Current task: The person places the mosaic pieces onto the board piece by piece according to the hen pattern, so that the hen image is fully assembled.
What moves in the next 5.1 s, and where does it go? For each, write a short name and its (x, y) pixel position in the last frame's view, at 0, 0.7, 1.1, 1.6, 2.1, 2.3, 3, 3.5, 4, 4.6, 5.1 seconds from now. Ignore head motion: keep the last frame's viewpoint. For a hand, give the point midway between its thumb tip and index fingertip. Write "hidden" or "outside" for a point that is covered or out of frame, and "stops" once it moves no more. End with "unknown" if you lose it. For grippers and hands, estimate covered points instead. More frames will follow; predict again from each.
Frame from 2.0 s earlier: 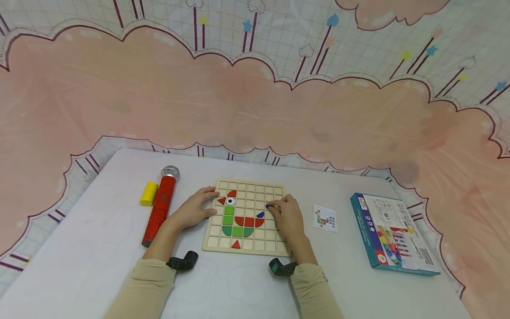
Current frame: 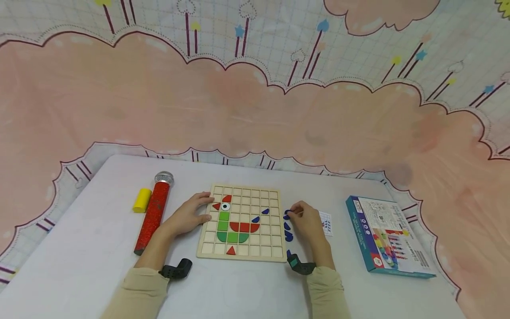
blue half-round mosaic piece: (287, 213) (281, 211) (276, 214) stops
right hand: (283, 211) (276, 208) (273, 208) (269, 209) (268, 210) (269, 210) (270, 211) (269, 210) (269, 211) (270, 212) (284, 214)

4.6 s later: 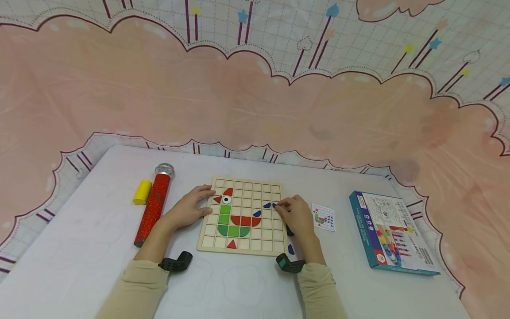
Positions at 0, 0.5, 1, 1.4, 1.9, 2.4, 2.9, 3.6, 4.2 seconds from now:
blue half-round mosaic piece: hidden (289, 213) (290, 212) (289, 212) (286, 210) (270, 215) stops
right hand: (271, 207) (286, 209) (286, 212) (285, 212) (280, 211) (265, 214) (263, 213) (259, 215) (276, 208)

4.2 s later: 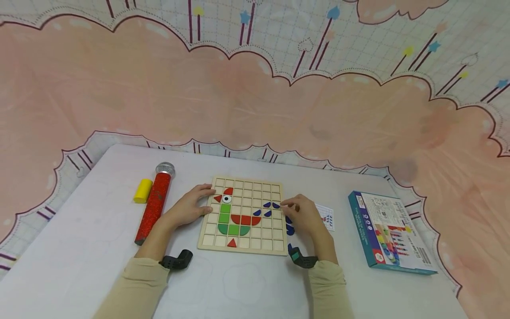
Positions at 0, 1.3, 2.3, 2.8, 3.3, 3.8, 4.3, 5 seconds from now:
blue half-round mosaic piece: (288, 221) (289, 220) (290, 218) (289, 218) (290, 216) (288, 214) (286, 211) (280, 213)
right hand: (276, 207) (282, 220) (284, 218) (283, 219) (284, 218) (283, 217) (280, 215) (274, 215)

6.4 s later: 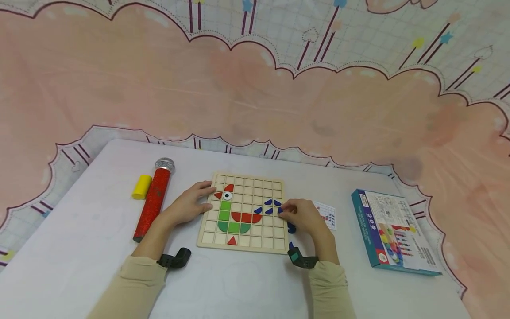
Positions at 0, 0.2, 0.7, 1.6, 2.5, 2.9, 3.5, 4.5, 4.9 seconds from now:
right hand: (274, 212) (274, 213) (273, 213) (273, 211) (272, 211) (272, 212) (273, 212) (287, 222) (289, 218)

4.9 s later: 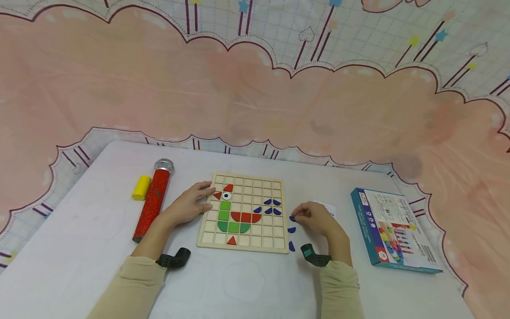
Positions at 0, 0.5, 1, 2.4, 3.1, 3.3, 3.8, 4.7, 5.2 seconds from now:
blue half-round mosaic piece: (292, 219) (294, 217) (293, 217) (276, 217) (269, 220) stops
right hand: (288, 218) (287, 218) (287, 218) (269, 219) (263, 221) (263, 221) (262, 221) (263, 221) (282, 221)

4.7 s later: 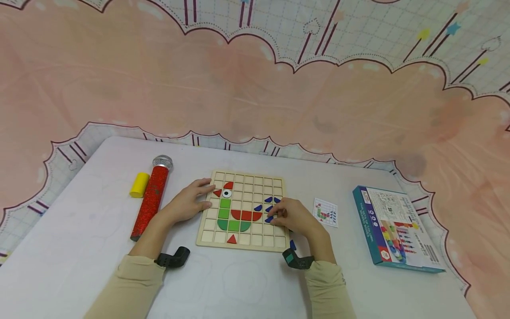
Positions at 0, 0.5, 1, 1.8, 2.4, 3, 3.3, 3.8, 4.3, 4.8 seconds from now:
blue half-round mosaic piece: (293, 229) (293, 229) (291, 221) (291, 215) (281, 219) stops
right hand: (264, 220) (283, 219) (287, 221) (287, 217) (276, 220) (274, 221) (274, 222) (275, 222) (283, 224) (285, 231)

